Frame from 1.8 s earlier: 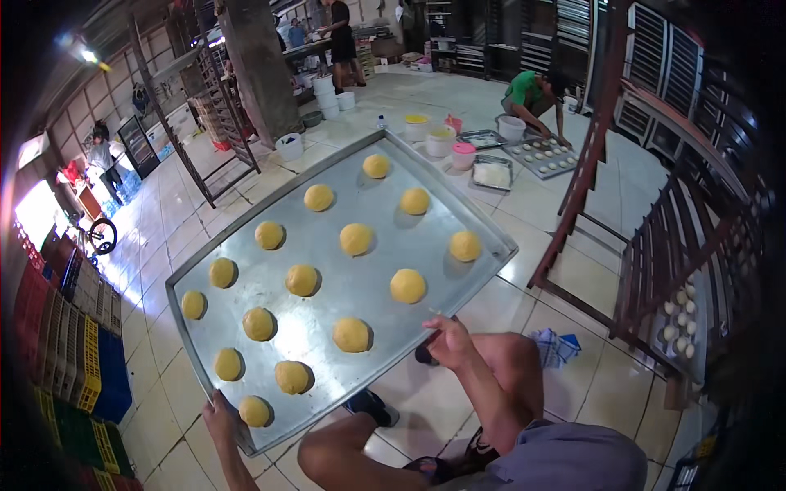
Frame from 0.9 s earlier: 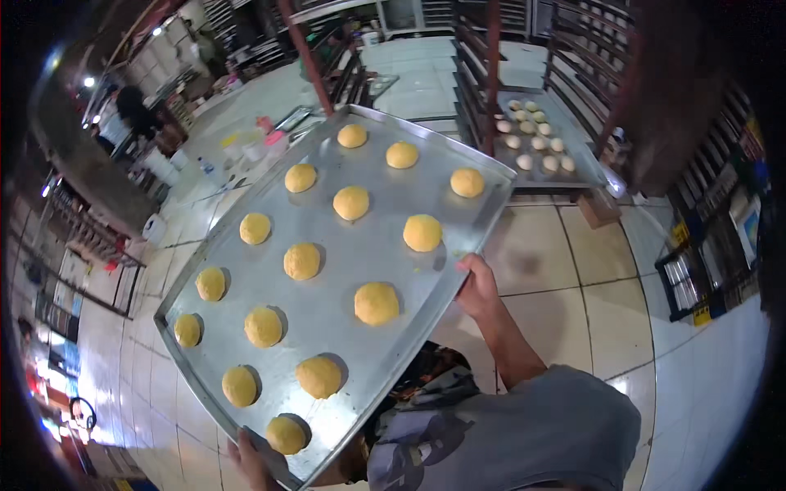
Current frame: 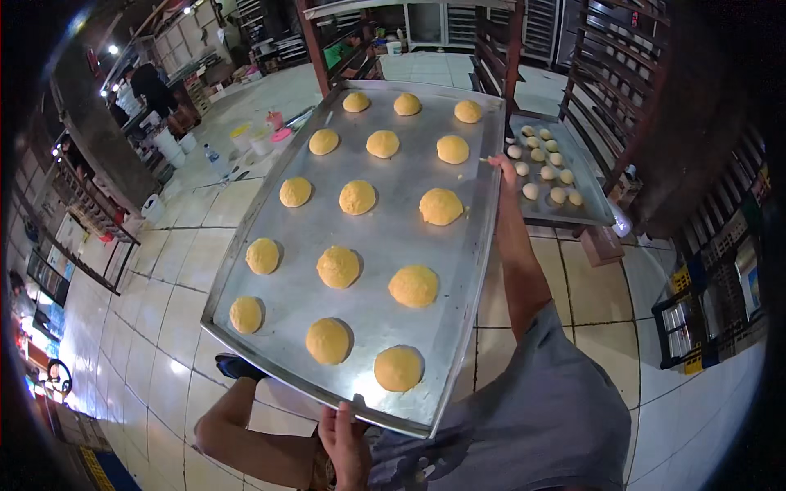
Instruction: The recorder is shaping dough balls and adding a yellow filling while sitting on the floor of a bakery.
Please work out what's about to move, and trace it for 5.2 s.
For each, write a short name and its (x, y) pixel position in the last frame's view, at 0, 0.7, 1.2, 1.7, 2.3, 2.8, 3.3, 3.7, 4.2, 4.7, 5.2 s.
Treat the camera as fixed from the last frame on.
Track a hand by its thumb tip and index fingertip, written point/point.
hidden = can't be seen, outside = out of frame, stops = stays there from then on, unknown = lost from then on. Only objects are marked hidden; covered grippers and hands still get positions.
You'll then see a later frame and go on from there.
metal tray of yellow-topped buns: (362, 215) (483, 129) (445, 99) (459, 80) stops
metal tray of white dough balls: (547, 166) (547, 166) (547, 166) (556, 179) (563, 185) (585, 213) (609, 279) (583, 290) (435, 255) (236, 241) (204, 321)
white dough ball: hidden hidden hidden hidden (530, 148) (538, 167) (547, 208) (496, 247) (328, 263) (143, 363) (161, 404)
left hand: (337, 409)/(341, 395) (463, 269)/(478, 276) (443, 147)/(447, 160) (422, 341)/(425, 340) (395, 344)/(399, 345) (438, 308)/(439, 313) (530, 264)/(541, 268) (520, 351)/(522, 347) (438, 356)/(436, 339) (261, 365)/(257, 364) (220, 408)/(212, 399)
right hand: (497, 165)/(490, 162) (511, 248)/(506, 249) (504, 321)/(499, 321) (545, 231)/(539, 228) (579, 245)/(576, 240) (588, 305)/(587, 299) (606, 425)/(608, 411) (614, 410)/(616, 400) (565, 233)/(539, 232) (504, 216)/(481, 216) (500, 300)/(489, 309)

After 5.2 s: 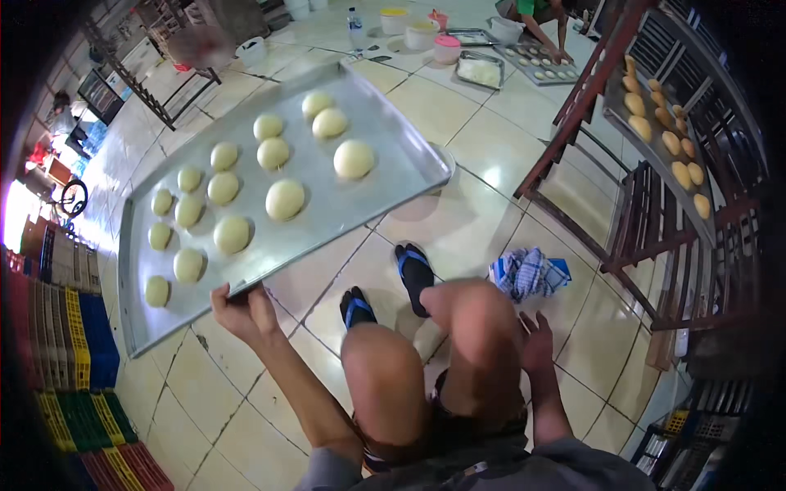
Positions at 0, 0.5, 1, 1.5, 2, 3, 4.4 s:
metal tray of white dough balls: (246, 196) (271, 248) (300, 245) (300, 252) (308, 247) stops
white dough ball: (157, 291) (209, 309) (255, 305) (260, 308) (281, 303) stops
left hand: (225, 283)/(221, 271) (281, 323)/(273, 310) (328, 308)/(321, 297) (325, 303)/(323, 292) (312, 336)/(316, 331) (396, 304)/(382, 286) (369, 302)/(354, 277)
right hand: (538, 315)/(523, 314) (534, 345)/(524, 347) (542, 271)/(534, 276) (554, 338)/(545, 342) (548, 347)/(542, 351) (492, 232)/(490, 227) (472, 245)/(471, 244)

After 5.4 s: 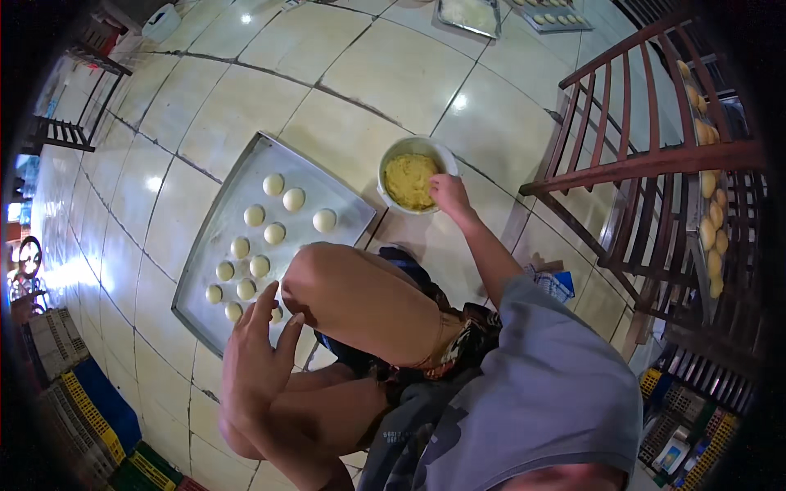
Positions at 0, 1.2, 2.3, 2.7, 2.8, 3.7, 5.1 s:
piece of yellow filling: hidden (420, 174) (372, 183) (307, 300) hidden hidden (330, 283)
left hand: (297, 325)/(277, 291) (290, 325)/(270, 289) (280, 253)/(269, 228) (256, 280)/(282, 239) (268, 286)/(291, 245) (264, 322)/(268, 317) (291, 308)/(309, 278)
right hand: (428, 191)/(427, 180) (427, 161)/(424, 156) (384, 180)/(365, 167) (333, 316)/(302, 300) (336, 320)/(305, 304) (403, 154)/(402, 145) (348, 281)/(332, 266)

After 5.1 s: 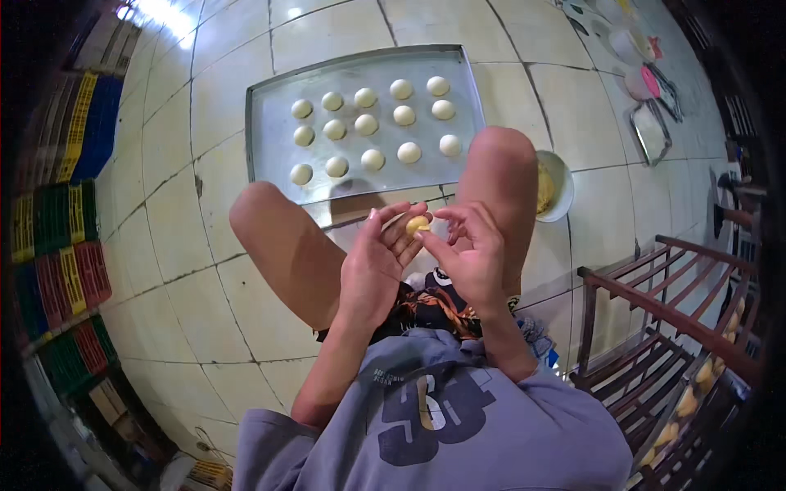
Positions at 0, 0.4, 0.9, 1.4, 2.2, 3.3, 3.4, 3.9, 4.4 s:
white dough ball: (301, 174) (301, 174) (301, 174) (301, 174) (301, 174) (310, 188) (315, 185) (398, 224) (392, 231)
piece of yellow filling: (418, 226) (438, 209) (417, 228) (397, 247) (403, 234) (421, 265) (421, 258) (426, 233) (402, 234)
left hand: (366, 212)/(405, 204) (350, 218)/(396, 188) (323, 201)/(366, 156) (342, 204)/(382, 157) (307, 226)/(341, 177) (320, 185)/(298, 185) (329, 170)/(316, 176) (361, 205)/(391, 197) (357, 218)/(382, 201)
right hand: (429, 238)/(430, 214) (438, 231)/(439, 198) (400, 292)/(371, 264) (399, 290)/(372, 258) (415, 237)/(403, 223) (419, 269)/(417, 262) (417, 262)/(416, 249) (420, 251)/(428, 218) (407, 253)/(411, 227)

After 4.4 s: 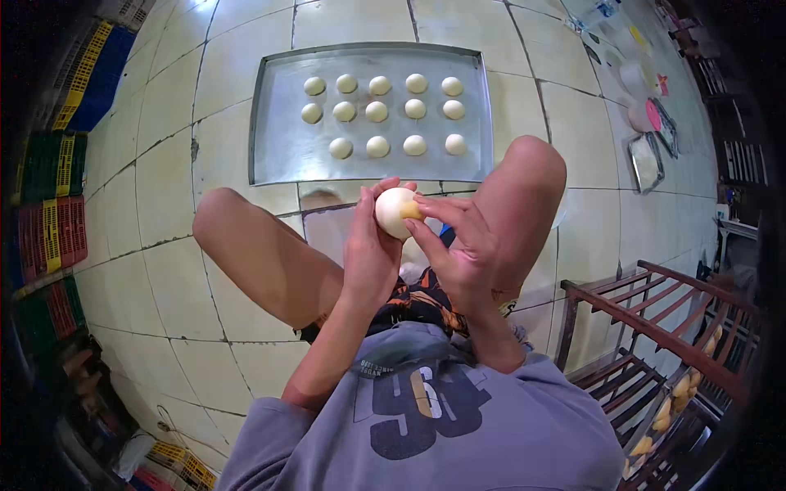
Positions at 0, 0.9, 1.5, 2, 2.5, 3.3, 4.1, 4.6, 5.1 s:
white dough ball: (395, 211) (410, 237) (412, 266) (411, 271) (408, 267) (405, 269) (402, 240) (392, 232) (405, 255)
piece of yellow filling: (410, 211) (415, 251) (415, 278) (412, 282) (410, 274) (404, 278) (404, 245) (392, 238) (404, 257)
left hand: (367, 191)/(393, 179) (424, 266)/(424, 214) (413, 299)/(427, 251) (412, 312)/(426, 260) (378, 202)/(434, 247) (366, 195)/(433, 252) (362, 192)/(419, 213) (343, 186)/(408, 200) (361, 200)/(422, 229)
right hand: (411, 231)/(420, 205) (421, 241)/(417, 195) (408, 239)/(399, 206) (406, 244)/(396, 208) (449, 222)/(426, 212) (454, 259)/(408, 231) (433, 242)/(436, 205) (427, 235)/(433, 187) (410, 236)/(411, 196)

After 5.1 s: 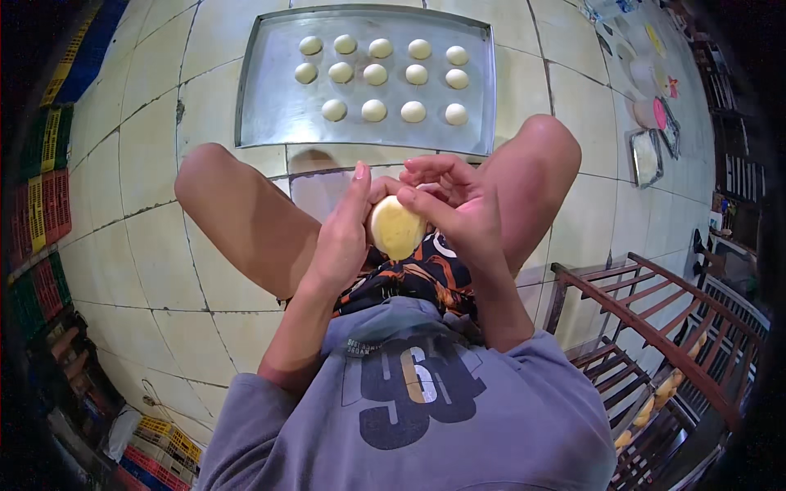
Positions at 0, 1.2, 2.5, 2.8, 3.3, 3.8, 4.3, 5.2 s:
white dough ball: (398, 227) (387, 220) (382, 223) (381, 208) (376, 188) (381, 209) (386, 206) (388, 212)
piece of yellow filling: (397, 230) (387, 224) (381, 225) (379, 210) (375, 191) (381, 212) (386, 207) (386, 213)
left hand: (354, 166)/(418, 201) (351, 165)/(409, 194) (358, 188)/(393, 180) (353, 185)/(385, 168) (333, 179)/(363, 157) (355, 179)/(387, 175) (359, 179)/(384, 174) (359, 185)/(389, 181)
right hand: (405, 207)/(408, 165) (408, 197)/(411, 170) (396, 192)/(399, 162) (393, 195)/(394, 167) (407, 197)/(405, 171) (384, 198)/(390, 173) (403, 185)/(406, 169) (392, 186)/(398, 164)

